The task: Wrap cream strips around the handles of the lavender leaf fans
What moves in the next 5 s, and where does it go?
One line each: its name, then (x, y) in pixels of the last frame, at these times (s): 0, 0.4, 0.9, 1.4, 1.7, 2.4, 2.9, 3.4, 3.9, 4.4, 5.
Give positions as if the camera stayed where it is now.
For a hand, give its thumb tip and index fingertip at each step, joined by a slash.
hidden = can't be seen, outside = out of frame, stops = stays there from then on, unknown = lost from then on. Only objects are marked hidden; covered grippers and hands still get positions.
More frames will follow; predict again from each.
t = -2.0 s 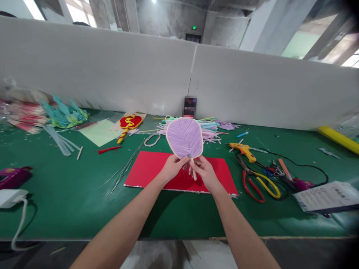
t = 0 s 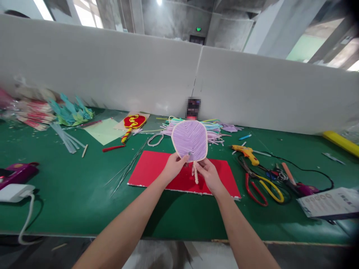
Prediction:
lavender leaf fan with cream handle: (190, 142) (192, 141) (197, 142) (199, 148) (198, 150) (195, 150) (196, 148) (191, 147) (174, 161) (183, 174) (181, 175)
left hand: (190, 156)/(187, 162) (192, 160)/(191, 158) (192, 161)/(192, 156) (195, 166)/(197, 158) (196, 165)/(196, 159) (195, 163)/(195, 161) (194, 160)/(194, 159) (194, 161)/(194, 157) (177, 167)/(172, 159) (184, 184)/(182, 208) (186, 179)/(185, 189)
right hand: (196, 164)/(193, 158) (196, 164)/(195, 158) (199, 162)/(196, 158) (203, 159)/(199, 158) (203, 159)/(199, 157) (202, 159)/(198, 158) (203, 159)/(199, 157) (202, 158)/(198, 157) (256, 175)/(253, 175) (251, 156)/(254, 156) (250, 154)/(251, 157)

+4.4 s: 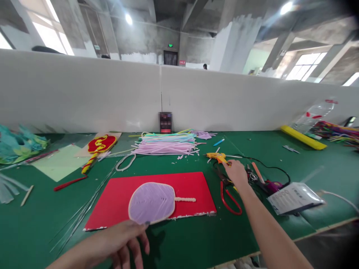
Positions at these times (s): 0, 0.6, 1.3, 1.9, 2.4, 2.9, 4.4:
yellow hot glue gun: (219, 158) (220, 157) (210, 154) (204, 158) (211, 156) (214, 154) (215, 155)
single pale lavender pipe cleaner: (214, 155) (214, 155) (197, 155) (187, 174) (191, 176) (183, 159) (185, 158)
left hand: (150, 219)/(148, 251) (157, 208)/(157, 219) (157, 204)/(159, 209) (185, 187)/(181, 186) (173, 176)/(174, 177) (166, 167)/(167, 166) (172, 165)/(173, 165)
right hand: (225, 163)/(228, 162) (225, 161)/(227, 163) (214, 164)/(216, 159) (208, 168)/(208, 163) (214, 166)/(211, 164) (217, 165)/(213, 166) (218, 165)/(213, 167)

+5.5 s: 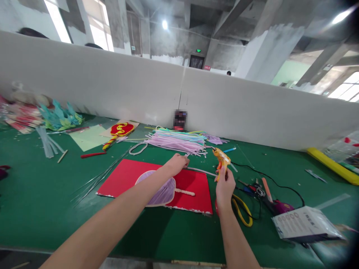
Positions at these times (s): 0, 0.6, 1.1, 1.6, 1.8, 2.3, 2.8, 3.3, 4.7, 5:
single pale lavender pipe cleaner: (200, 170) (195, 164) (199, 166) (189, 161) (185, 157) (186, 155) (187, 155) (194, 165) (186, 165) (185, 158)
left hand: (186, 166)/(186, 167) (182, 161)/(183, 163) (183, 164)/(183, 165) (175, 160)/(175, 163) (172, 158)/(173, 160) (173, 154)/(174, 156) (175, 155)/(176, 157) (180, 163)/(180, 164) (172, 160)/(171, 162) (172, 157)/(172, 158)

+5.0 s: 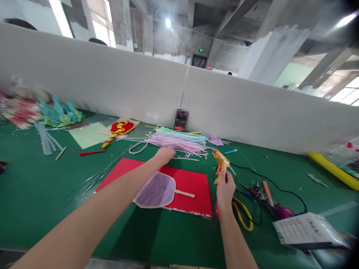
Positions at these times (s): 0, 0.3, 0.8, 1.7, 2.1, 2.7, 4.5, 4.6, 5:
lavender leaf fan with cream handle: (156, 190) (156, 190) (156, 190) (156, 190) (156, 190) (156, 190) (162, 166) (162, 166) (159, 165)
yellow hot glue gun: (222, 160) (222, 160) (221, 160) (221, 160) (221, 160) (212, 166) (185, 172) (185, 173) (182, 174)
single pale lavender pipe cleaner: (185, 158) (190, 169) (186, 160) (189, 163) (187, 156) stops
left hand: (172, 157)/(172, 159) (173, 165)/(174, 165) (172, 160)/(173, 161) (173, 164)/(175, 165) (172, 156)/(173, 156) (176, 169)/(178, 173) (151, 159)/(152, 158) (151, 159)/(153, 158) (152, 164)/(155, 160)
right hand: (224, 170)/(217, 173) (223, 170)/(217, 172) (223, 170)/(217, 172) (223, 171)/(217, 172) (223, 170)/(217, 173) (213, 174)/(213, 174) (181, 179)/(188, 181) (180, 179)/(187, 182) (174, 179)/(179, 176)

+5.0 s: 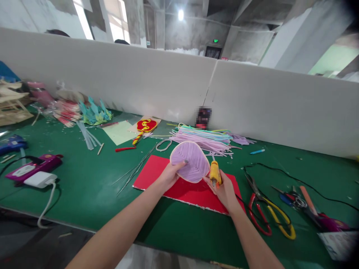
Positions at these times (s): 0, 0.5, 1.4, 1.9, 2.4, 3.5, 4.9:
lavender leaf fan with cream handle: (190, 162) (189, 156) (192, 164) (192, 159) (175, 147) (176, 151) (175, 150)
yellow hot glue gun: (215, 173) (218, 175) (228, 174) (223, 167) (219, 161) (215, 166) (216, 164)
left hand: (186, 161)/(186, 157) (170, 149)/(182, 151) (194, 172)/(198, 170) (195, 168)/(196, 169) (182, 153)/(184, 155) (185, 158)/(187, 153) (186, 157)/(188, 156)

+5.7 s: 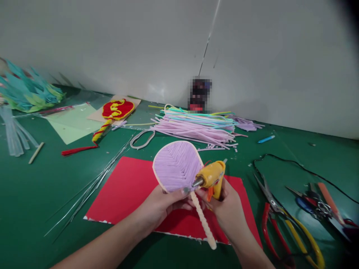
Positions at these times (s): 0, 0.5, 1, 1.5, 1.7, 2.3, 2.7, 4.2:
lavender leaf fan with cream handle: (178, 168) (179, 167) (163, 155) (155, 151) (155, 151) (157, 151) (158, 152) (169, 157)
yellow hot glue gun: (213, 176) (212, 177) (229, 169) (220, 173) (220, 173) (220, 173) (219, 173) (212, 167)
left hand: (189, 191)/(193, 189) (187, 191)/(191, 186) (175, 177)/(177, 168) (169, 172)/(169, 158) (170, 173)/(169, 157) (169, 171)/(172, 163) (169, 171)/(172, 167) (181, 185)/(183, 176)
right hand: (199, 191)/(203, 180) (199, 191)/(203, 180) (214, 184)/(221, 179) (212, 186)/(220, 187) (213, 185)/(221, 188) (218, 186)/(221, 187) (217, 186)/(219, 186) (225, 176)/(223, 174)

